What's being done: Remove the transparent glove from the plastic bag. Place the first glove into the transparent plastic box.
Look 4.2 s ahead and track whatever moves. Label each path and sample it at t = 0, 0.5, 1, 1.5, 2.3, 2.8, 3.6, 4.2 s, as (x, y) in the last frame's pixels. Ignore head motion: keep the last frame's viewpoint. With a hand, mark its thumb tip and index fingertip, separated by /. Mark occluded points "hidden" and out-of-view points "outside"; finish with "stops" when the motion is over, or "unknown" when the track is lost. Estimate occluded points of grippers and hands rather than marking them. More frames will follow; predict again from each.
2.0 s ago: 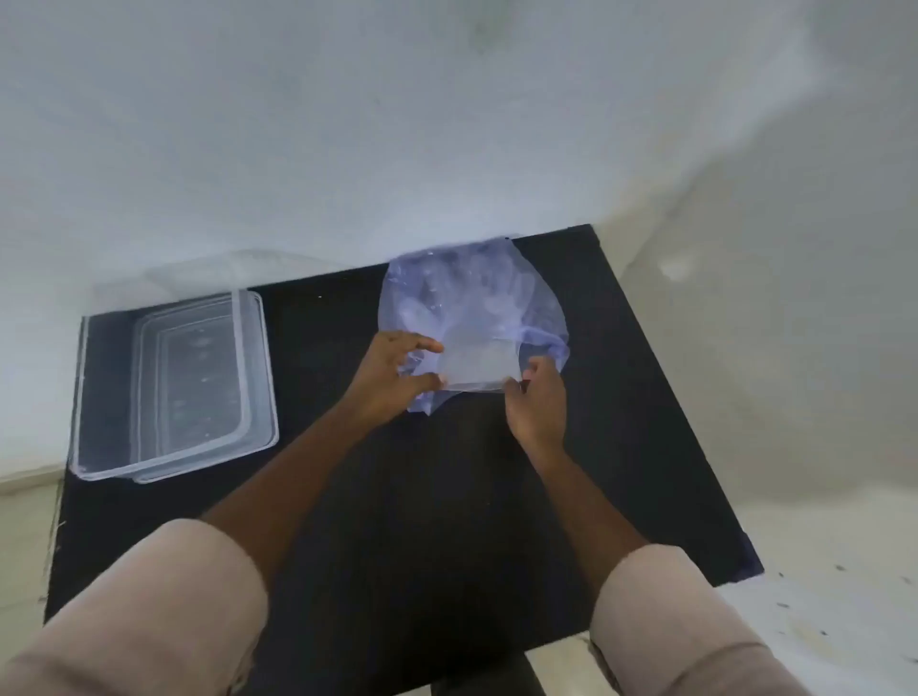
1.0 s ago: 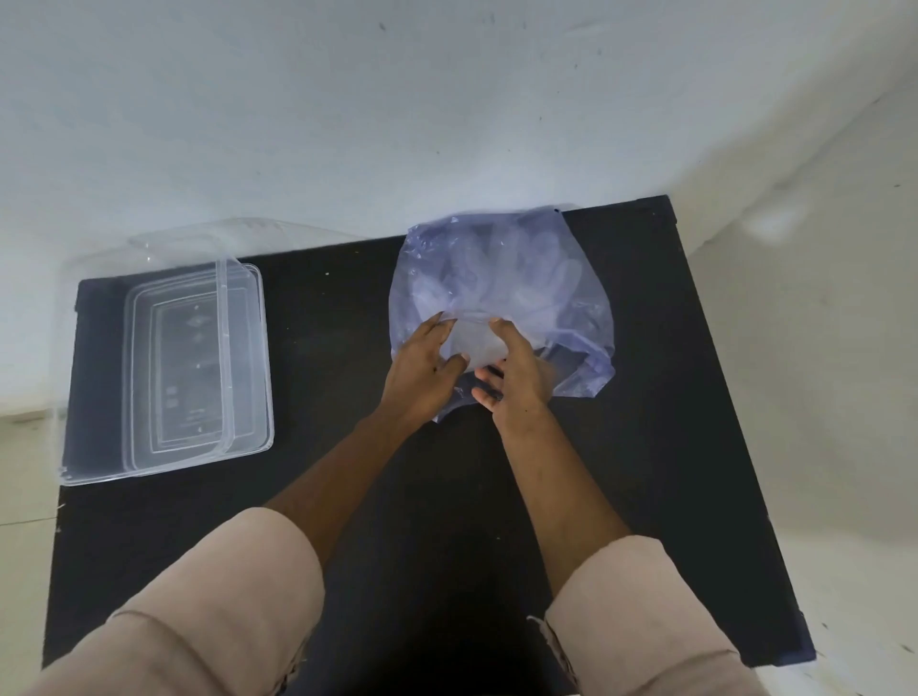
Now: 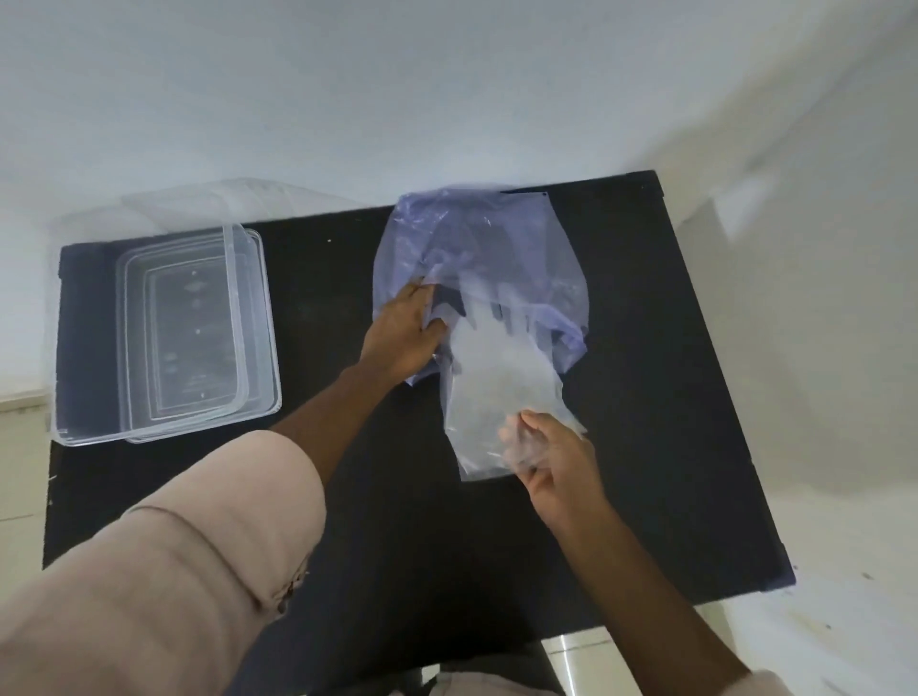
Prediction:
transparent plastic glove: (502, 382) (474, 514) (437, 545) (426, 527) (426, 528) (429, 524) (431, 515) (419, 536)
transparent plastic glove: (499, 385) (472, 513) (439, 538) (426, 522) (423, 541) stops
left hand: (440, 318)/(435, 281) (363, 517)/(362, 499) (352, 530)/(389, 536) (316, 543)/(339, 542) (355, 614)/(343, 601) (349, 606)/(341, 604) (386, 688)/(383, 616) (396, 683)/(382, 592)
right hand: (518, 416)/(523, 406) (462, 578)/(471, 573) (442, 604)/(467, 591) (411, 603)/(425, 596) (370, 606)/(378, 576) (349, 608)/(373, 589) (395, 549)/(401, 557) (436, 498)/(435, 503)

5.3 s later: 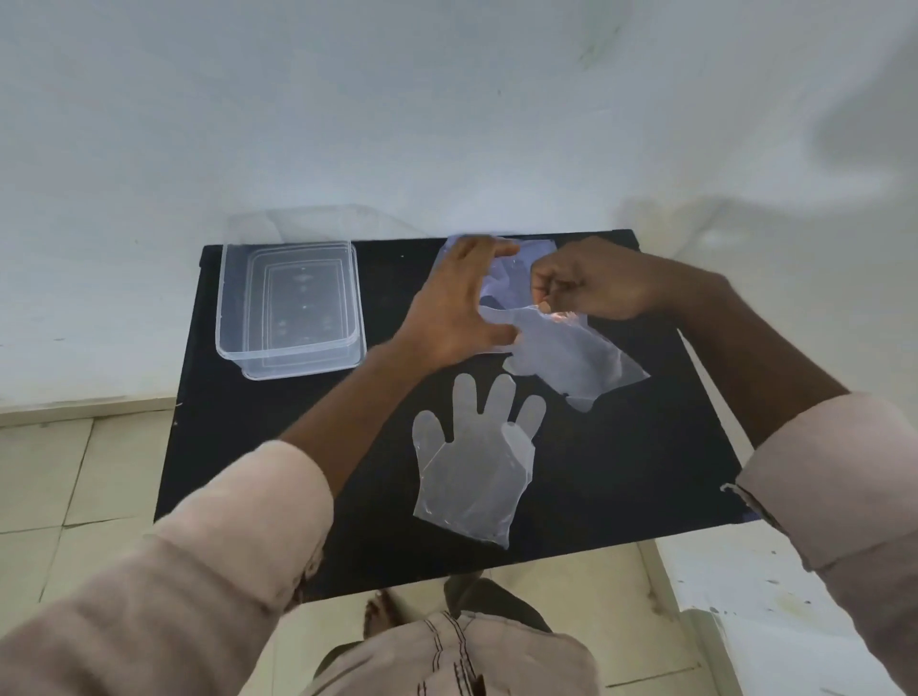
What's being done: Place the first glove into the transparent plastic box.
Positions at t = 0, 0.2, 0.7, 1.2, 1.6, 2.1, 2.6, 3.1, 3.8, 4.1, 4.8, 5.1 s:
transparent plastic glove: (572, 357) (570, 361) (511, 349) (483, 363) (475, 359) (462, 351) (415, 343) (334, 307) (276, 205) (260, 140) (305, 273) (310, 305)
left hand: (526, 333)/(518, 264) (533, 330)/(532, 310) (498, 310)/(494, 307) (467, 313)/(463, 312) (452, 309)/(447, 297) (423, 279)/(433, 288) (351, 260)/(344, 248) (250, 216)/(247, 216) (188, 113)/(180, 103) (161, 56)/(145, 57) (256, 300)/(255, 299) (263, 326)/(267, 328)
right hand: (545, 304)/(545, 309) (548, 296)/(546, 302) (561, 364)/(565, 312) (508, 377)/(524, 332) (543, 305)/(533, 307) (524, 287)/(515, 290) (447, 259)/(442, 264) (352, 225)/(342, 226) (289, 116)/(275, 107) (271, 66)/(271, 73) (317, 291)/(319, 298) (319, 321)/(322, 320)

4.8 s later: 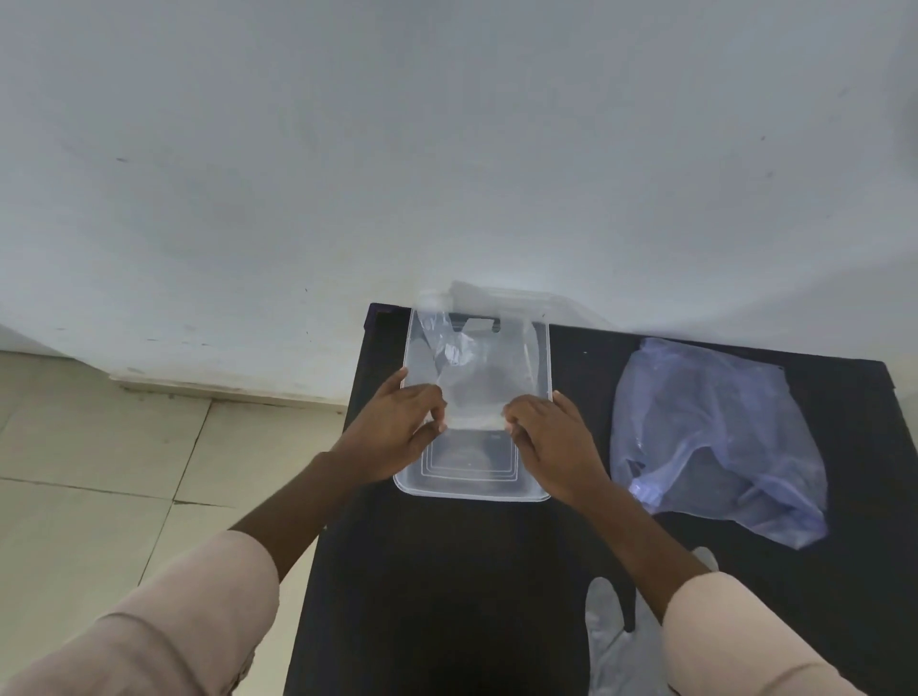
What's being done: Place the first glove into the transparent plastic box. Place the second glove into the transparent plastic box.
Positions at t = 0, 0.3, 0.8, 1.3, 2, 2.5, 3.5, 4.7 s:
transparent plastic glove: (480, 367) (476, 401) (477, 417) stops
transparent plastic glove: (638, 653) (638, 653) (638, 653) (638, 653) (654, 646) (669, 647) (733, 627) (675, 530)
left hand: (443, 423)/(441, 417) (444, 453)/(442, 445) (461, 437)/(465, 425) (614, 513)/(625, 501) outside outside (788, 662)/(778, 647) (699, 501)/(704, 498)
right hand: (514, 423)/(509, 426) (506, 455)/(504, 446) (506, 445)/(494, 422) (642, 511)/(631, 500) outside outside (894, 691)/(863, 678) (843, 517)/(827, 514)

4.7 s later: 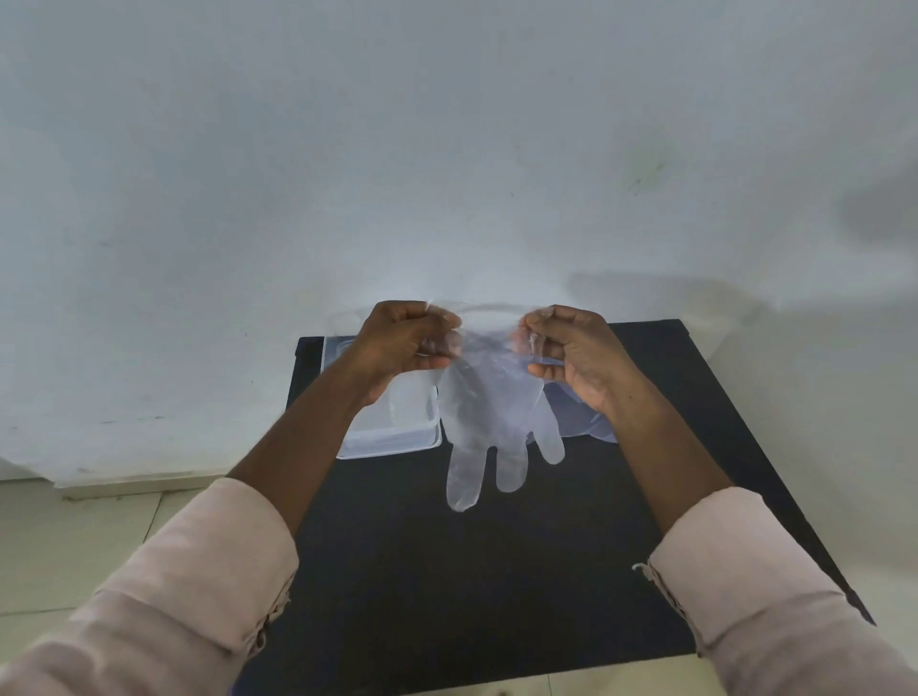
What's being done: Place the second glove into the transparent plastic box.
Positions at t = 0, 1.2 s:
transparent plastic glove: (495, 395) (372, 267)
left hand: (448, 321)/(457, 325) (322, 256)/(335, 262)
right hand: (528, 322)/(521, 323) (399, 266)/(395, 277)

